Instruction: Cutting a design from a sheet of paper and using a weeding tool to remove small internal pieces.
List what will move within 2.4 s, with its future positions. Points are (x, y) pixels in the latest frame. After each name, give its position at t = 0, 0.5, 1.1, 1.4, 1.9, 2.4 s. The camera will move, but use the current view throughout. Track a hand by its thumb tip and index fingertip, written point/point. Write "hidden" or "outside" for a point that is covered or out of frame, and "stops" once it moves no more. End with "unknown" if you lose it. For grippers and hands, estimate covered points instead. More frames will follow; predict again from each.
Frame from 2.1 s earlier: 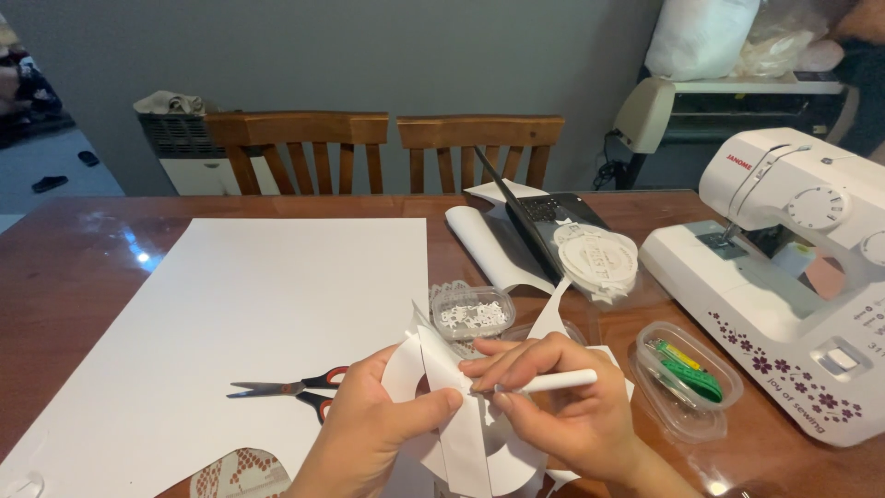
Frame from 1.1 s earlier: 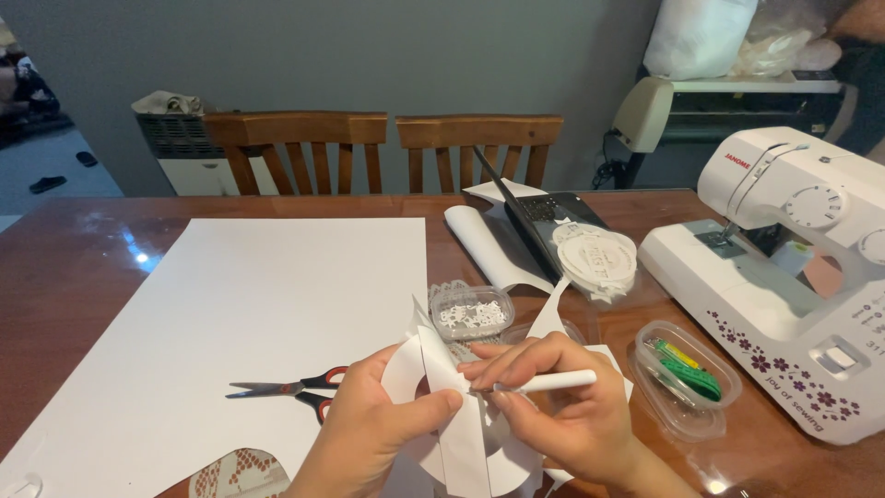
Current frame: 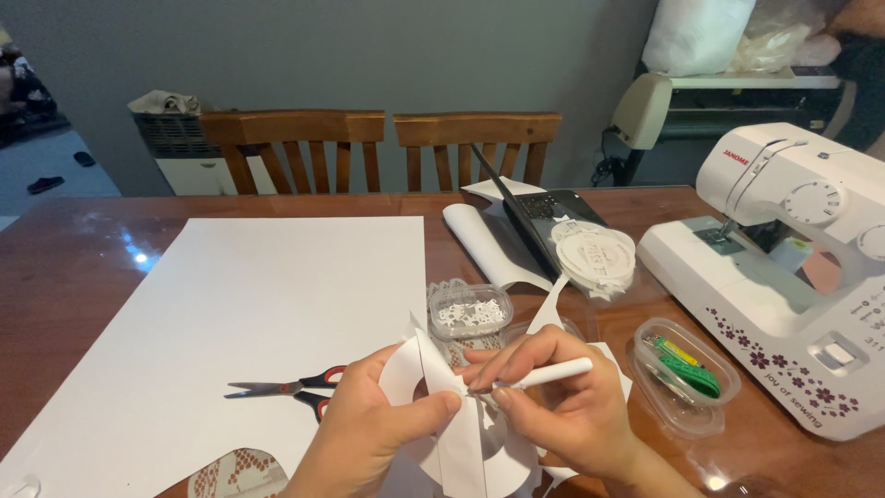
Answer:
left hand: (462, 394)/(469, 366) (462, 392)/(465, 363) (460, 390)/(462, 364) (459, 390)/(463, 366) (454, 384)/(451, 347) (450, 375)/(446, 349)

